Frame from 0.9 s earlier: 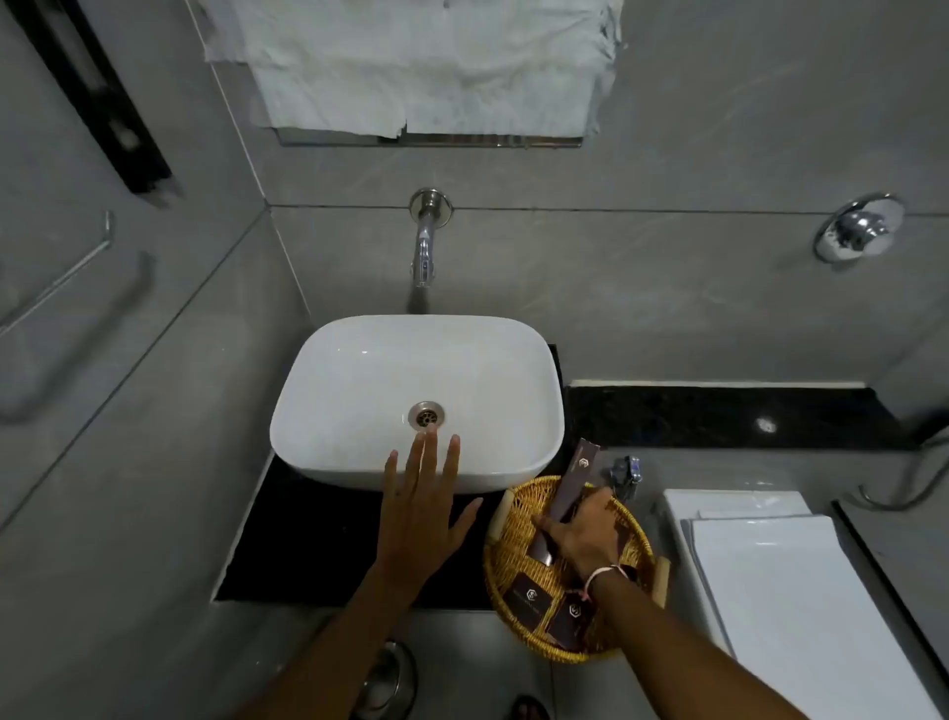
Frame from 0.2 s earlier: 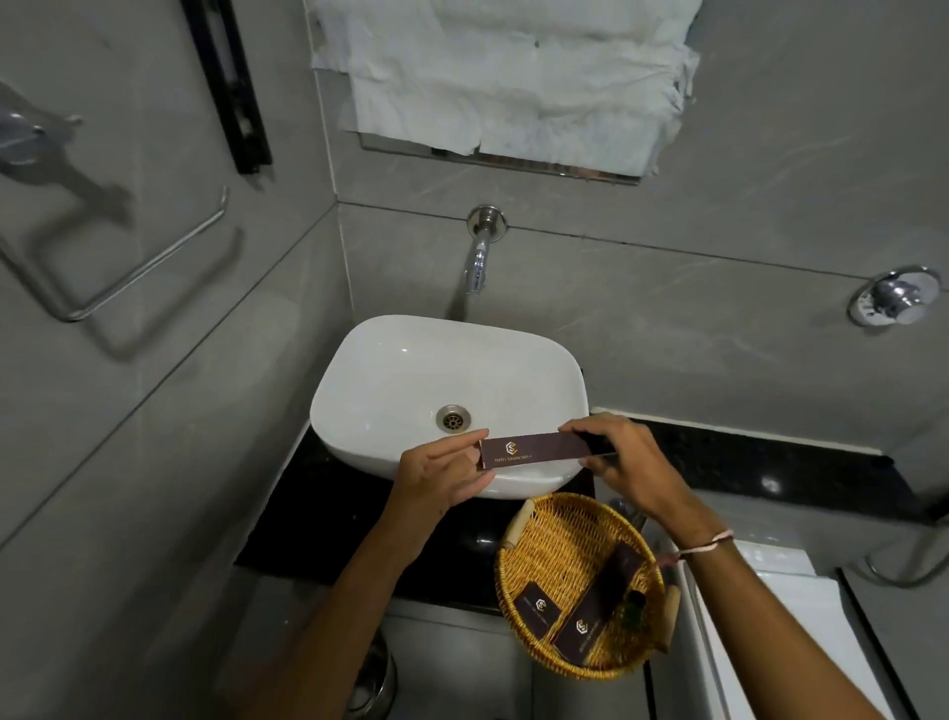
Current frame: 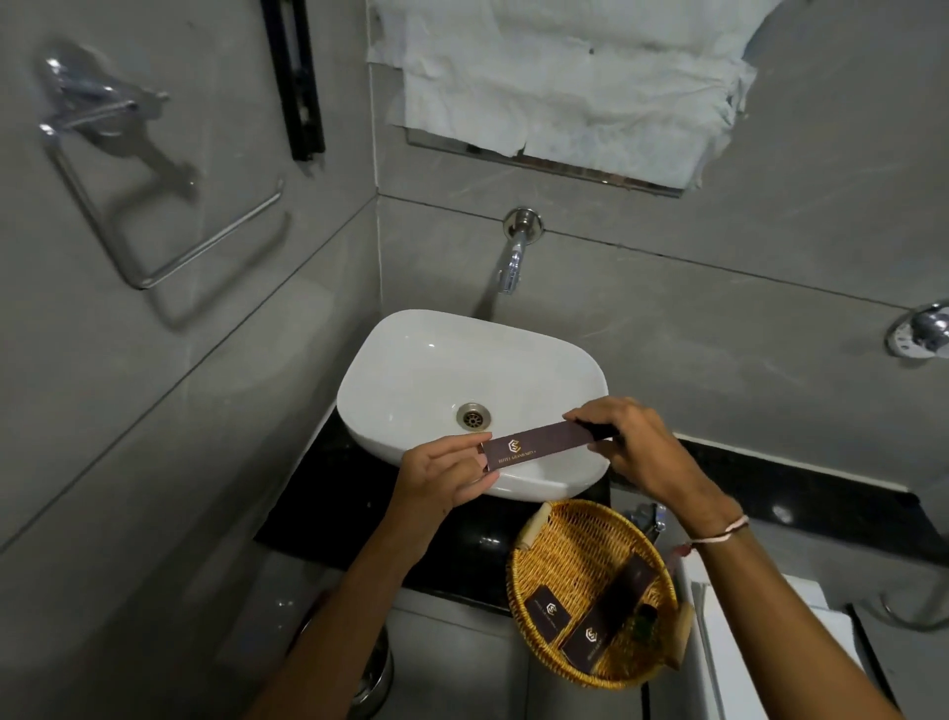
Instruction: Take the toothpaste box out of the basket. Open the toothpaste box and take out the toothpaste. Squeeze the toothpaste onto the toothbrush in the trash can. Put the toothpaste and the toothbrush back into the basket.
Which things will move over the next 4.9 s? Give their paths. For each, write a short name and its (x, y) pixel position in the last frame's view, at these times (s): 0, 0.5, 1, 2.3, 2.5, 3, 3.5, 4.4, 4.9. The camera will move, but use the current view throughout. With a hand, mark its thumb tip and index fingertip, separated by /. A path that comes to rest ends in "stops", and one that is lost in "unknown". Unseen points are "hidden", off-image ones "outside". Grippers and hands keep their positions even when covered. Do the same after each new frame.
long brown toothpaste box: (546, 441) (507, 390) (431, 399) (341, 638) (335, 664) (335, 664) (335, 664) hidden hidden
small red and blue toothpaste tube: hidden hidden (393, 487) outside outside (276, 676) (375, 528) (587, 541) (590, 539)
white toothbrush: hidden hidden hidden outside (328, 714) (335, 656) (461, 530) (604, 551) (603, 549)
left hand: (480, 466)/(485, 442) (448, 442)/(457, 418) (387, 459)/(407, 452) outside outside (290, 681)/(275, 648) (379, 548)/(375, 497) (594, 536)/(601, 527) (594, 533)/(594, 539)
right hand: (594, 448)/(569, 414) (583, 352)/(529, 334) (489, 369)/(449, 352) (341, 660)/(350, 653) (353, 707)/(343, 683) (363, 671)/(360, 671) (434, 568)/(441, 550) (609, 551)/(601, 564) (609, 548)/(610, 561)

